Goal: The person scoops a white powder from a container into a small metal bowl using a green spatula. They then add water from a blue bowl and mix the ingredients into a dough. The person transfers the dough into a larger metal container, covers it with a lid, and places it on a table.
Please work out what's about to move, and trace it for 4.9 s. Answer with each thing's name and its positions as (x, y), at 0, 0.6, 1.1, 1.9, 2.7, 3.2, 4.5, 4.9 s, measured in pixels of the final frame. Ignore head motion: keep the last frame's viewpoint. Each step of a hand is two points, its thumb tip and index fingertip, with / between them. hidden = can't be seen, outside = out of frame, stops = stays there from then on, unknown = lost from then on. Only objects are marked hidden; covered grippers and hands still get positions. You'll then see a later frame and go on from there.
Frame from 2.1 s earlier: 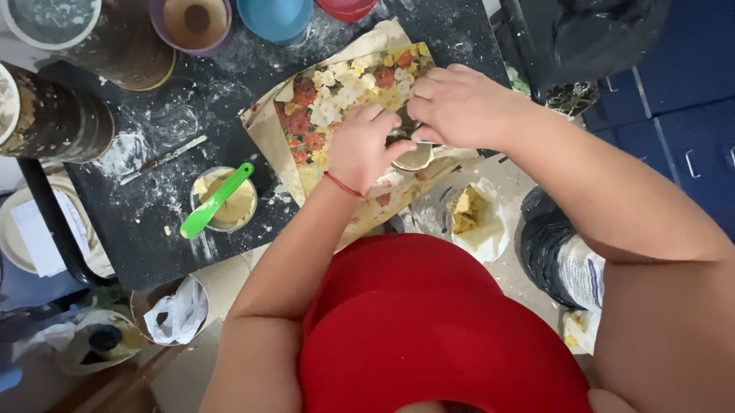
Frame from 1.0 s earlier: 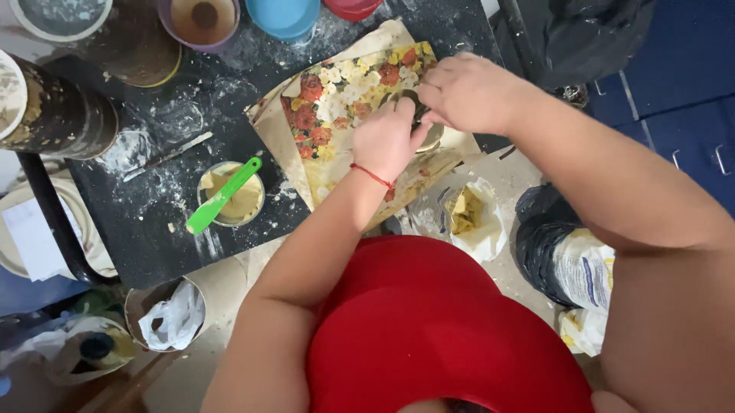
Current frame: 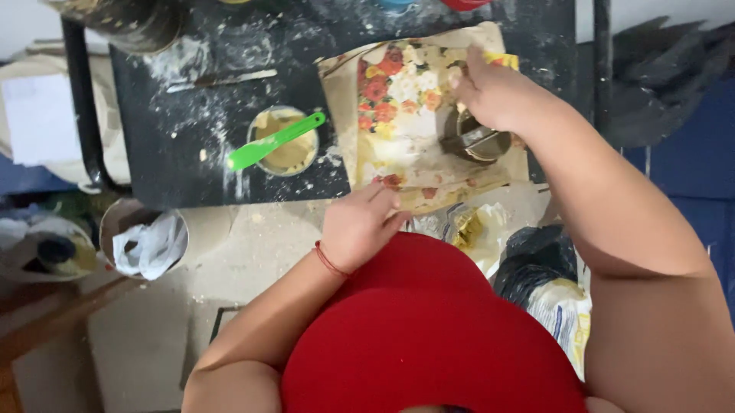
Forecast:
left hand: (404, 211)/(393, 208) (301, 156)/(267, 100) (327, 177)/(295, 103) (431, 205)/(441, 159) (393, 207)/(394, 167) (311, 161)/(265, 101) (317, 162)/(261, 105) (306, 152)/(265, 106)
right hand: (457, 79)/(472, 44) (334, 194)/(336, 196) (527, 160)/(507, 139) (512, 145)/(508, 152) (477, 198)/(463, 188) (332, 182)/(312, 164) (342, 185)/(311, 166) (351, 172)/(309, 153)

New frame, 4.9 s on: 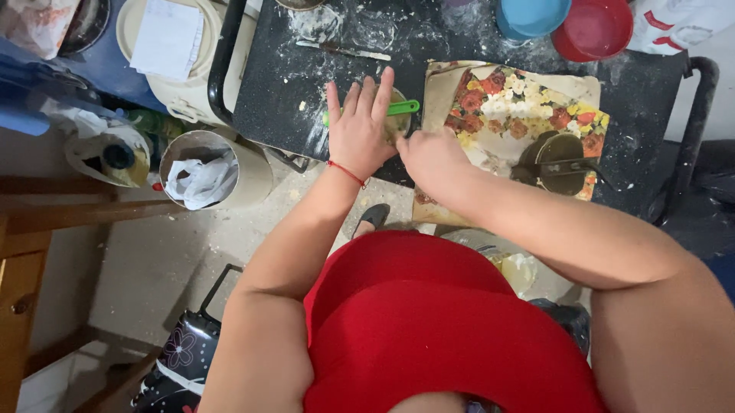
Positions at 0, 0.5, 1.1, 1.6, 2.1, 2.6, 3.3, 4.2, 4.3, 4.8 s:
brass flask with metal clamp: (555, 164) (555, 164) (552, 161) (377, 46) (274, 64) (257, 45) stops
left hand: (396, 128)/(386, 71) (413, 154)/(390, 77) (453, 243)/(457, 201) (328, 201)/(326, 176) (221, 174)/(217, 149) (319, 195)/(331, 177) outside outside outside (696, 335)/(690, 308)
right hand: (427, 160)/(397, 130) (603, 128)/(610, 82) (575, 155)/(602, 116) (380, 20)/outside (231, 18)/(234, 11) (358, 87)/(363, 94) outside outside outside outside

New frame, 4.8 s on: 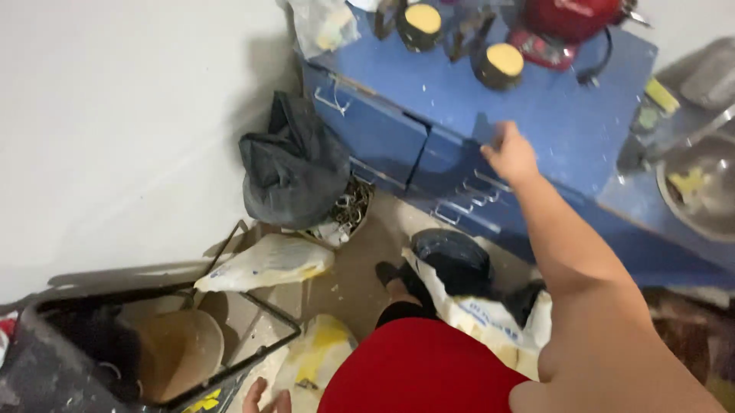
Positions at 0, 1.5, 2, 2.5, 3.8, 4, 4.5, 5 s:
open metal flask filled with yellow plaster: (501, 65) outside outside outside outside stops
left hand: (286, 389)/(264, 379) outside outside outside outside outside outside outside
right hand: (483, 148)/(499, 123) outside outside outside outside outside outside outside

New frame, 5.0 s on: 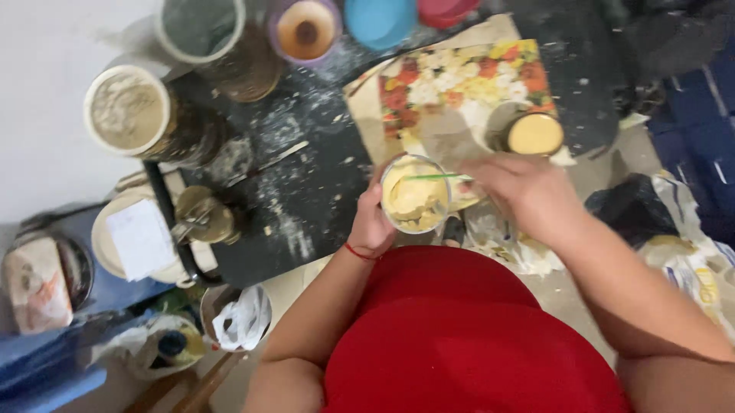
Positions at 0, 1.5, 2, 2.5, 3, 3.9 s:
green spatula: (434, 177) (531, 184) (563, 139) (569, 141) (521, 180) (570, 146)
small bowl of yellow paste: (415, 193) (508, 144) (450, 161) (471, 166) (502, 163) (463, 182)
left hand: (378, 186)/(399, 159) (475, 125)/(484, 107) (414, 151)/(435, 140) (441, 150)/(449, 137) (472, 140)/(484, 127) (419, 169)/(442, 151)
right hand: (470, 187)/(465, 173) (548, 189)/(550, 204) (589, 156)/(589, 146) (591, 150)/(584, 146) (546, 195)/(542, 179) (595, 154)/(585, 147)

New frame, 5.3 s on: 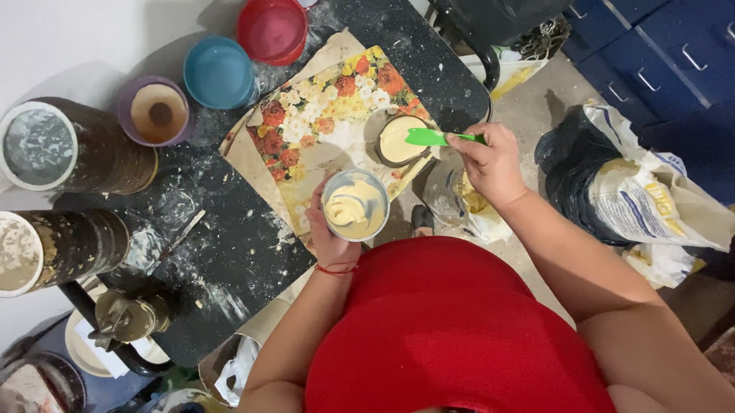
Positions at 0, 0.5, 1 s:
left hand: (305, 210)/(330, 179) (308, 211)/(333, 179) (313, 198)/(321, 175)
right hand: (459, 142)/(450, 141) (475, 148)/(466, 146) (452, 158)/(447, 148)

